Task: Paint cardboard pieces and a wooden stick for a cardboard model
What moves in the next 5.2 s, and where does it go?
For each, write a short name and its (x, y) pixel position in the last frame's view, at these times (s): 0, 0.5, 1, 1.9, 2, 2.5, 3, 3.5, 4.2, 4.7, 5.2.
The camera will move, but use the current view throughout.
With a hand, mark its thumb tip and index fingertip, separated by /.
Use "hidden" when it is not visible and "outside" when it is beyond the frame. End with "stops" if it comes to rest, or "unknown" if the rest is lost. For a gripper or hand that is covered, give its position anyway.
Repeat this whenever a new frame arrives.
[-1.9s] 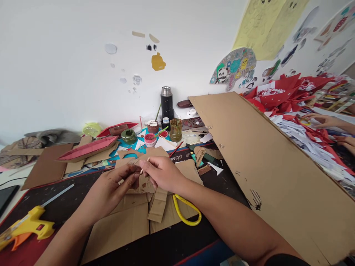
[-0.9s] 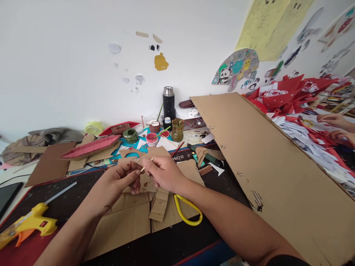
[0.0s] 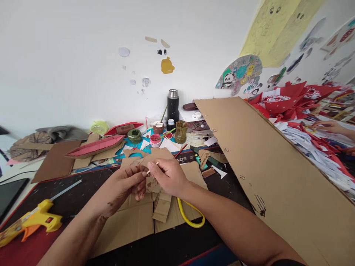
short wooden stick: (153, 168) (154, 165) (152, 168) (148, 172) (148, 172) (145, 172) (143, 164) (143, 165) (136, 160) (140, 161) (145, 169)
left hand: (154, 172)/(145, 179) (136, 166)/(136, 167) (94, 151)/(92, 162) (136, 164)/(136, 166) (144, 170)/(144, 174) (146, 167)/(142, 176) (142, 162)/(141, 164) (142, 166)/(145, 164) (132, 155)/(131, 156) (138, 159)/(137, 155) (150, 168)/(144, 160)
right hand: (147, 163)/(156, 177) (150, 160)/(162, 174) (147, 164)/(161, 175) (141, 171)/(157, 181) (141, 172)/(156, 182) (141, 176)/(151, 183) (143, 165)/(148, 176) (145, 161)/(151, 174) (142, 165)/(147, 179) (144, 162)/(146, 171) (144, 162)/(147, 172)

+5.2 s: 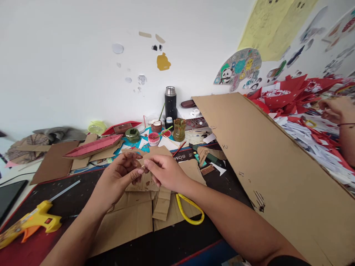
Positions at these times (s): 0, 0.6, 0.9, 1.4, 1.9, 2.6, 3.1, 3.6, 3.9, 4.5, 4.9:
short wooden stick: (142, 168) (140, 164) (142, 165) (141, 161) (142, 163) (146, 167) (145, 164) (139, 164) (134, 164) (138, 160) (142, 163)
left hand: (147, 167)/(141, 159) (135, 162)/(134, 174) (139, 166)/(132, 176) (136, 165)/(128, 172) (131, 160)/(135, 167) (146, 173)/(142, 181) (147, 171)/(140, 182) (136, 159)/(134, 165) (133, 156)/(133, 161) (141, 164)/(141, 152) (143, 167)/(143, 153)
right hand: (142, 161)/(145, 171) (146, 158)/(147, 167) (145, 159)/(147, 167) (150, 152)/(150, 160) (146, 157)/(149, 161) (142, 158)/(150, 164) (142, 156)/(148, 161) (141, 165)/(144, 166) (141, 164)/(144, 167) (144, 160)/(144, 164) (143, 159)/(145, 162)

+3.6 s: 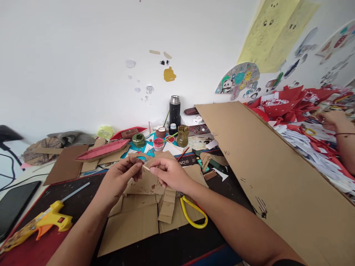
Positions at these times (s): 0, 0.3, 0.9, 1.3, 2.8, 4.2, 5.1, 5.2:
short wooden stick: (146, 168) (141, 168) (146, 163) (149, 166) (150, 165) (152, 168) (152, 171) (152, 172)
left hand: (145, 163)/(142, 168) (142, 160)/(141, 164) (148, 167)/(148, 156) (150, 170)/(149, 157) (151, 167)/(146, 169) (155, 172)/(149, 177) (155, 173)/(153, 175) (155, 174)/(153, 176)
right hand: (148, 169)/(150, 170) (148, 167)/(150, 170) (151, 164)/(151, 168) (150, 163)/(151, 166) (152, 160)/(152, 166) (153, 159)/(158, 163) (150, 164)/(152, 168) (149, 166)/(151, 169)

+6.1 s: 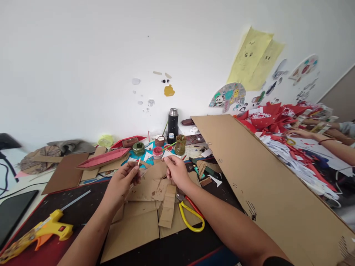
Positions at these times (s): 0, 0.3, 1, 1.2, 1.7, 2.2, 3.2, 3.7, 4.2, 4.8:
short wooden stick: (139, 163) (138, 163) (144, 165) (144, 165) (146, 164) stops
left hand: (143, 165)/(139, 169) (143, 166)/(141, 166) (146, 169)/(144, 166) (146, 168)/(144, 166) (146, 169)/(146, 168) (144, 167)/(144, 171) (144, 167)/(145, 171) stops
right hand: (162, 156)/(162, 162) (165, 151)/(167, 153) (162, 143)/(160, 146) (163, 142)/(162, 148) (162, 144)/(161, 151) (161, 143)/(161, 151) (165, 136)/(164, 145) (164, 140)/(164, 148) (165, 142)/(164, 149) (164, 144)/(163, 151)

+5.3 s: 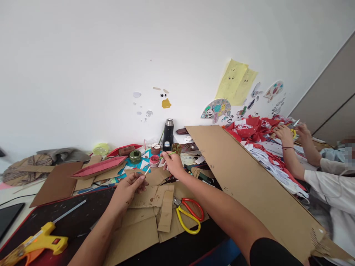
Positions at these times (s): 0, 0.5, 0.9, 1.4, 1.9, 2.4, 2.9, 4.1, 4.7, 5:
short wooden stick: (147, 171) (143, 168) (134, 167) (140, 169) (142, 170) stops
green paintbrush: (169, 154) (173, 154) (174, 155) (174, 160) (170, 163) (169, 162) (170, 160) (169, 161) stops
left hand: (148, 175)/(145, 180) (144, 172)/(141, 178) (137, 170)/(134, 176) (143, 171)/(138, 176) (147, 172)/(139, 177) (150, 172)/(141, 178) stops
right hand: (162, 152)/(161, 158) (168, 147)/(164, 155) (171, 147)/(166, 158) (174, 151)/(167, 161) (170, 154)/(162, 165) (170, 153)/(163, 164) (172, 152)/(165, 162) (171, 153)/(164, 163) (167, 155)/(162, 166) (168, 155)/(162, 165)

